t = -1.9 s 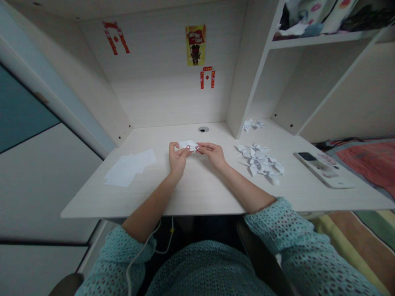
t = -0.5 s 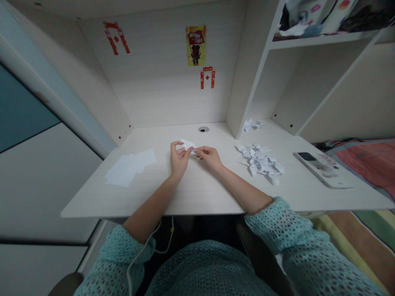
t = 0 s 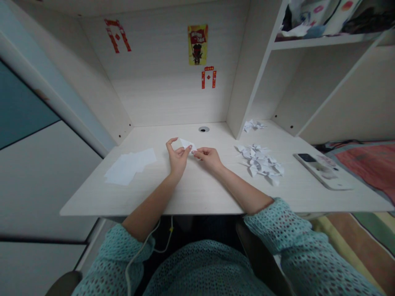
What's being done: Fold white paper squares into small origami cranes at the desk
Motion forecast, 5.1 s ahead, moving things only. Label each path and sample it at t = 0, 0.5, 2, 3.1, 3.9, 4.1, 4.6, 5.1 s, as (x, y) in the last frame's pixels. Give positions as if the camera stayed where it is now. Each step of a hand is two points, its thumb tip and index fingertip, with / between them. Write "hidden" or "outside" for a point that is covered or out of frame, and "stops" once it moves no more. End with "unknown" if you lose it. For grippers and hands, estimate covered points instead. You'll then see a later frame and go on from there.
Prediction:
left hand: (191, 148)/(179, 141) (189, 146)/(178, 142) (193, 148)/(192, 146) (190, 146)/(190, 144) (191, 146)/(190, 143) (191, 146)/(190, 143) (191, 147)/(190, 145) (194, 148)/(184, 137)
right hand: (193, 152)/(194, 154) (193, 152)/(192, 152) (197, 149)/(197, 148) (196, 149)/(196, 147) (198, 148)/(198, 145) (198, 150)/(197, 146) (198, 151)/(197, 146) (195, 152)/(195, 155)

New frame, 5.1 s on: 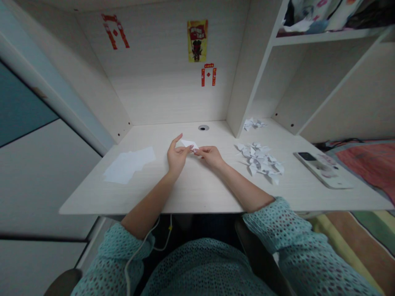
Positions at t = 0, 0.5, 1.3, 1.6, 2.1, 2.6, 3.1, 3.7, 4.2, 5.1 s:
white folded origami paper: (189, 145) (188, 146) (196, 156) (197, 147) (194, 149) (194, 148) (196, 145) (195, 146) (196, 146) (196, 143)
left hand: (193, 147)/(183, 136) (189, 144)/(179, 135) (195, 152)/(194, 140) (197, 150)/(193, 141) (192, 146)/(190, 142) (191, 145)/(189, 144) (192, 145)/(191, 142) (192, 147)/(193, 146) (193, 147)/(193, 146) (191, 145)/(191, 141)
right hand: (194, 150)/(194, 153) (193, 151)/(194, 156) (197, 148)/(200, 145) (202, 143)/(201, 141) (194, 152)/(191, 145) (194, 152)/(192, 144) (196, 149)/(195, 141) (197, 147)/(195, 146) (197, 145)/(196, 146) (198, 145)/(198, 144)

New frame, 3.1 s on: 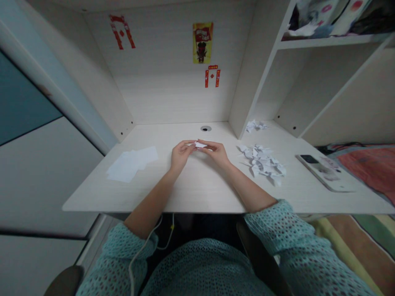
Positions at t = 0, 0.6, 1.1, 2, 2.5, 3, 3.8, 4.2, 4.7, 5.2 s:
left hand: (196, 145)/(195, 142) (195, 147)/(196, 146) (197, 147)/(197, 146) (195, 145)/(194, 141) (195, 145)/(195, 142) (195, 145)/(195, 141) (196, 145)/(192, 140) (195, 145)/(190, 139) (190, 143)/(188, 136) (202, 150)/(201, 153)
right hand: (199, 149)/(198, 141) (201, 147)/(199, 146) (201, 145)/(199, 147) (202, 145)/(201, 144) (203, 145)/(202, 143) (203, 144)/(203, 143) (203, 145)/(204, 144) (204, 144)/(214, 150) (205, 143)/(216, 148) (202, 145)/(209, 142)

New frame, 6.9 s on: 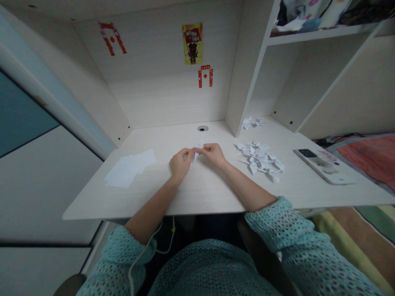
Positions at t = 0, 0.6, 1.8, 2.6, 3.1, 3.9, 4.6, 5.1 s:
white folded origami paper: (197, 151) (188, 150) (192, 149) (191, 147) stops
left hand: (193, 150)/(194, 153) (188, 146)/(189, 147) (194, 150)/(192, 146) (194, 152)/(192, 143) (193, 151)/(191, 142) (193, 150)/(190, 141) (193, 149)/(190, 141) (192, 150)/(187, 141)
right hand: (195, 150)/(198, 154) (189, 156)/(190, 160) (197, 148)/(196, 149) (198, 150)/(197, 150) (195, 151)/(195, 149) stops

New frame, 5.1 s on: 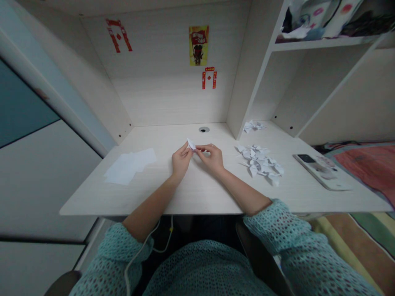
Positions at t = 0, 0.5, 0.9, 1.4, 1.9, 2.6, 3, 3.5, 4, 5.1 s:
white folded origami paper: (191, 146) (194, 147) (195, 146) (199, 146) (201, 145) (201, 146) (200, 146) (199, 148) (198, 153) (193, 150)
left hand: (193, 150)/(188, 141) (195, 150)/(194, 144) (197, 151)/(194, 144) (197, 152)/(197, 148) (196, 152)/(198, 148) (194, 153)/(198, 150) (193, 149)/(194, 145) (194, 151)/(195, 149) (200, 155)/(199, 155) (198, 151)/(197, 153)
right hand: (197, 150)/(195, 148) (195, 151)/(197, 149) (196, 149)/(198, 149) (197, 150)/(199, 149) (198, 151)/(196, 145) (198, 152)/(196, 146) (197, 151)/(196, 148) (197, 150)/(196, 150) (197, 150)/(200, 155) unknown

